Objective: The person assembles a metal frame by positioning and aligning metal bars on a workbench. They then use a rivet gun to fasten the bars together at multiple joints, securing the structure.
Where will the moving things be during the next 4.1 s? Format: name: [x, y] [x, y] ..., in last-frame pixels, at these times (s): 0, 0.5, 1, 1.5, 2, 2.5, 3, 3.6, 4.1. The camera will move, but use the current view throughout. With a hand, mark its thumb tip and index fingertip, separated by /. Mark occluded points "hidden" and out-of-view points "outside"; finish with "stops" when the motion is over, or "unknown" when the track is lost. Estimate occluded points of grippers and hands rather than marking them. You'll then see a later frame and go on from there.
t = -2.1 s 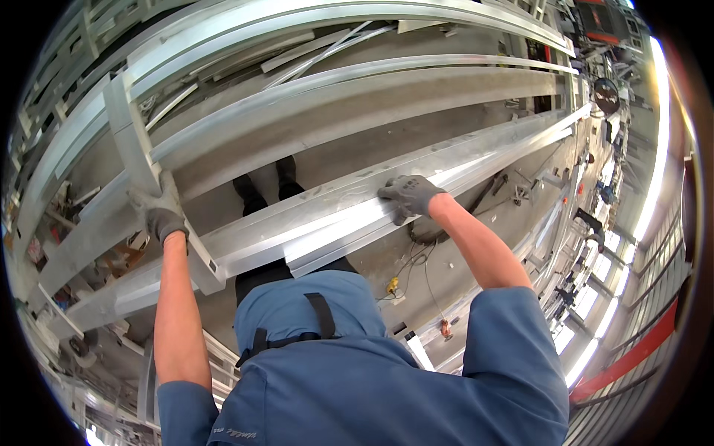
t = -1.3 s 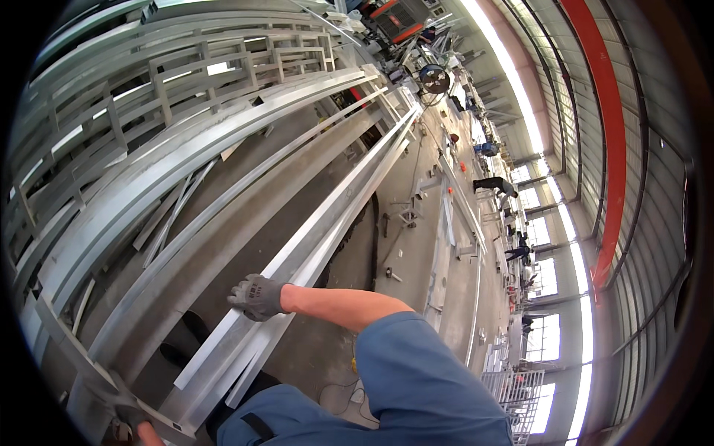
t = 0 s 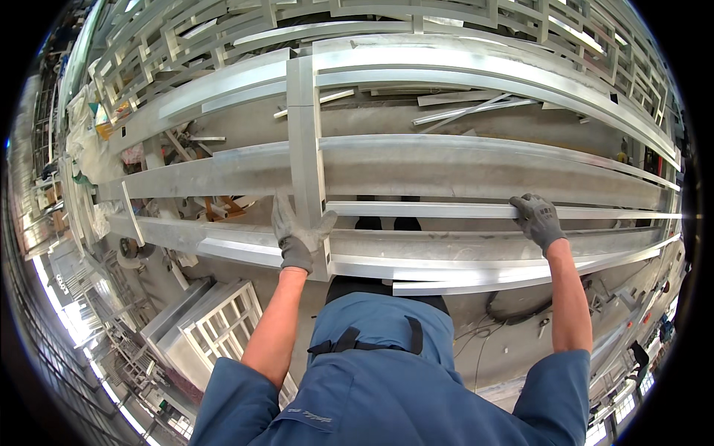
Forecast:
long aluminium bar: [524, 211] [525, 208] [523, 209] [523, 209] [520, 209] [518, 207] [509, 204] [480, 197] [456, 187]
pair of short aluminium crossbars: [306, 162] [307, 158] [306, 156] [305, 156] [311, 158] [315, 153] [320, 152] [321, 147] [327, 148]
left hand: [337, 217]/[293, 189] [341, 209]/[287, 199] [342, 210]/[290, 200] [338, 209]/[287, 199] [344, 211]/[288, 199] [347, 209]/[291, 197] [348, 208]/[293, 195] [352, 204]/[299, 192] [352, 198]/[301, 185]
right hand: [519, 219]/[517, 206] [515, 215]/[514, 203] [518, 213]/[514, 202] [514, 213]/[509, 200] [514, 213]/[508, 200] [506, 217]/[500, 202] [497, 213]/[490, 197] [453, 208]/[442, 190] [400, 197]/[390, 181]

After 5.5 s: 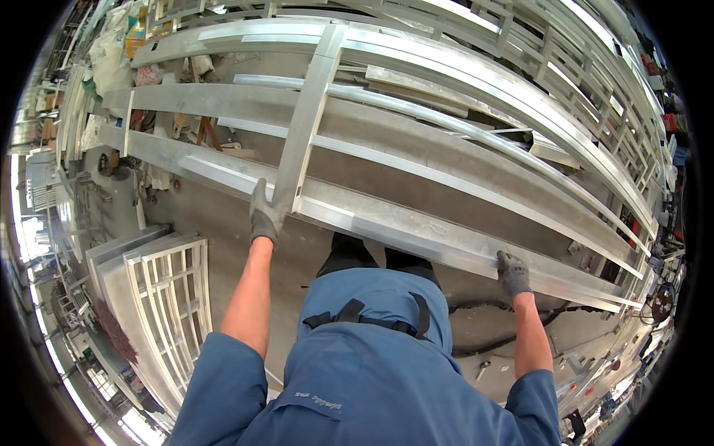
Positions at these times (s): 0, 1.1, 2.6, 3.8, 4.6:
long aluminium bar: [491, 265] [472, 251] [459, 247] [494, 247] [505, 203]
pair of short aluminium crossbars: [307, 115] [312, 117] [315, 122] [290, 118] hidden
left hand: [290, 193]/[260, 178] [320, 198]/[270, 181] [326, 197]/[271, 179] [298, 205]/[288, 200] [375, 174]/[366, 152]
right hand: [501, 270]/[499, 257] [462, 249]/[457, 231] [446, 241]/[442, 227] [376, 218]/[376, 195] [416, 342]/[417, 340]

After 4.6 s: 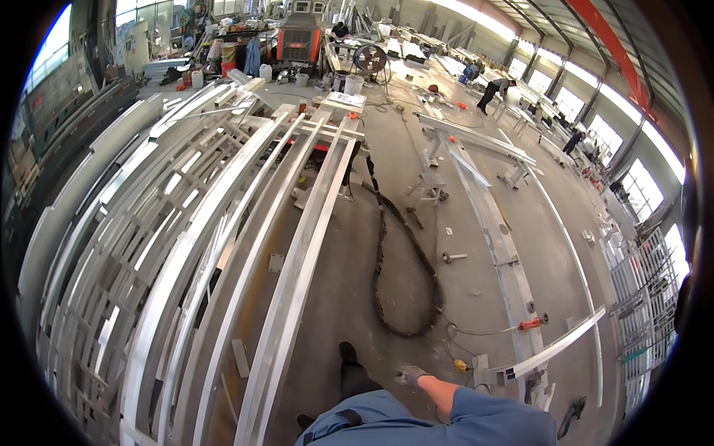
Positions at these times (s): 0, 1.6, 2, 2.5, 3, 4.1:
long aluminium bar: [239, 284] [239, 284] [239, 284] [239, 284] [239, 284] [308, 138]
right hand: [393, 380]/[395, 375] [412, 199]/[412, 201] [367, 143]/[367, 144] [355, 150]/[353, 146] [359, 145]/[355, 142] [367, 141]/[364, 139]

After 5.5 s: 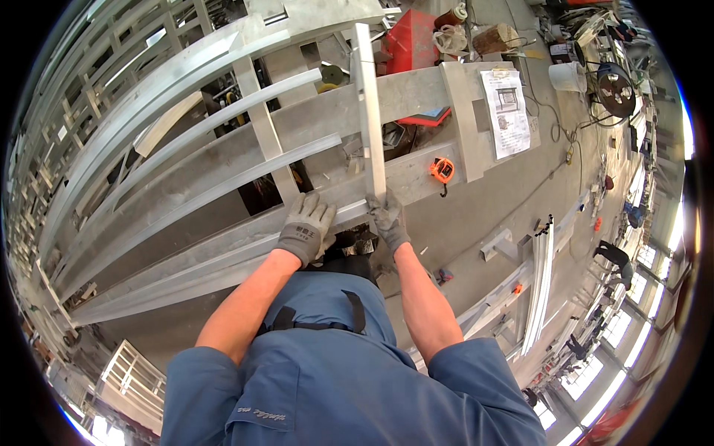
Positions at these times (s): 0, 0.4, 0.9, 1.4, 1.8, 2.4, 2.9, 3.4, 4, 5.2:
long aluminium bar: [178, 210] [178, 210] [178, 210] [178, 210] [176, 212] [179, 217] [158, 247] stops
long aluminium bar: [190, 268] [195, 267] [194, 270] [189, 268] [160, 281] stops
long aluminium bar: [167, 153] [167, 153] [167, 153] [167, 153] [167, 153] [167, 153] [154, 166] [155, 175] [161, 185] [161, 185]
long aluminium bar: [151, 111] [151, 111] [151, 111] [151, 111] [151, 111] [151, 111] [151, 111] [151, 111] [127, 121] [128, 113]
short slotted aluminium crossbar: [370, 117] [355, 103] [346, 107] [336, 105] [332, 98] [329, 96] [325, 86] [315, 88] [308, 79] [296, 86]
left hand: [326, 235]/[333, 204] [316, 230]/[328, 203] [317, 225]/[327, 204] [318, 218]/[325, 198] [298, 162]/[298, 143] [296, 167]/[301, 146] [277, 107]/[273, 83] [278, 102]/[277, 84] [232, 76]/[226, 65] [232, 77]/[223, 60]
right hand: [377, 193]/[377, 192] [375, 185]/[374, 179] [369, 182]/[371, 176] [362, 180]/[365, 170] [355, 174]/[361, 159] [356, 177]/[361, 162] [350, 182]/[358, 162] [347, 187]/[358, 167] [329, 135]/[343, 111] [318, 129]/[331, 118]

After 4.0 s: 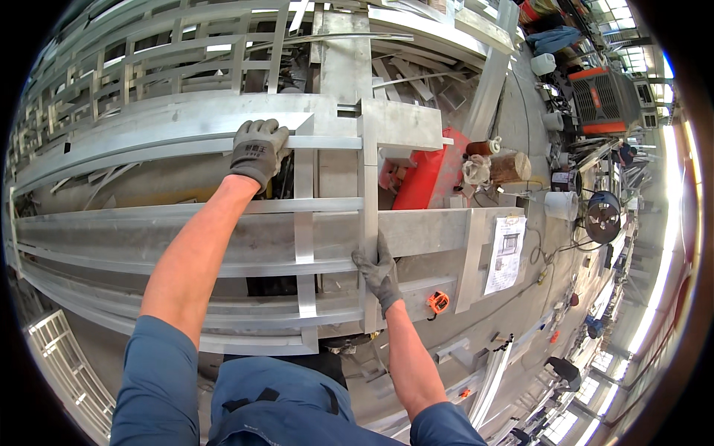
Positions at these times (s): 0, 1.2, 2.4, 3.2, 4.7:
long aluminium bar: [162, 211] [162, 211] [162, 211] [162, 211] [134, 225]
long aluminium bar: [162, 152] [168, 150] [135, 152] [143, 149] [121, 153]
short slotted aluminium crossbar: [370, 212] [359, 217] [342, 205] [328, 224] [308, 223]
left hand: [284, 153]/[282, 138] [288, 160]/[287, 137] [210, 156]/[218, 135] [215, 155]/[223, 136] [199, 235]/[204, 213]
right hand: [358, 254]/[374, 231] [350, 246]/[362, 234] [319, 252]/[335, 251] [314, 260]/[327, 260] [302, 261]/[317, 261]

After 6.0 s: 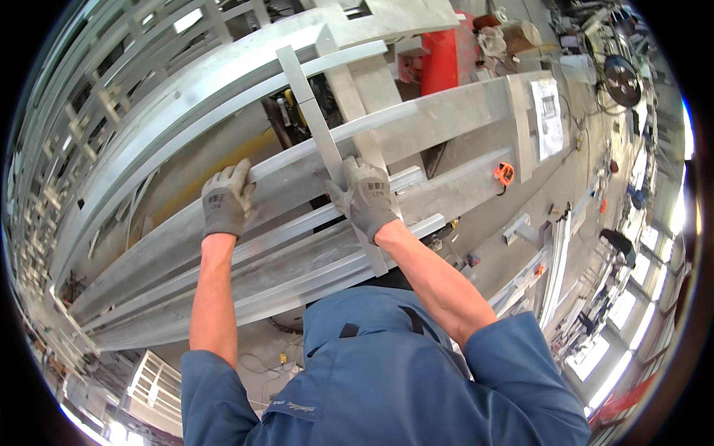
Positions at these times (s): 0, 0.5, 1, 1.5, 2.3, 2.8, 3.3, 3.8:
long aluminium bar: [184, 212] [99, 241] stops
short slotted aluminium crossbar: [329, 154] [340, 169] [349, 153] [327, 184] stops
left hand: [250, 183]/[249, 165] [272, 249]/[252, 235] [273, 336]/[261, 333] [256, 365]/[248, 361] [205, 377]/[203, 371] [170, 384]/[170, 380] [105, 363]/[104, 359] [76, 315]/[75, 308]
right hand: [333, 183]/[343, 169] [337, 175]/[350, 152] [344, 159]/[359, 142] [249, 311]/[251, 294] [134, 306]/[140, 298] [114, 334]/[118, 325] [88, 323]/[91, 317] [75, 310]/[78, 302]

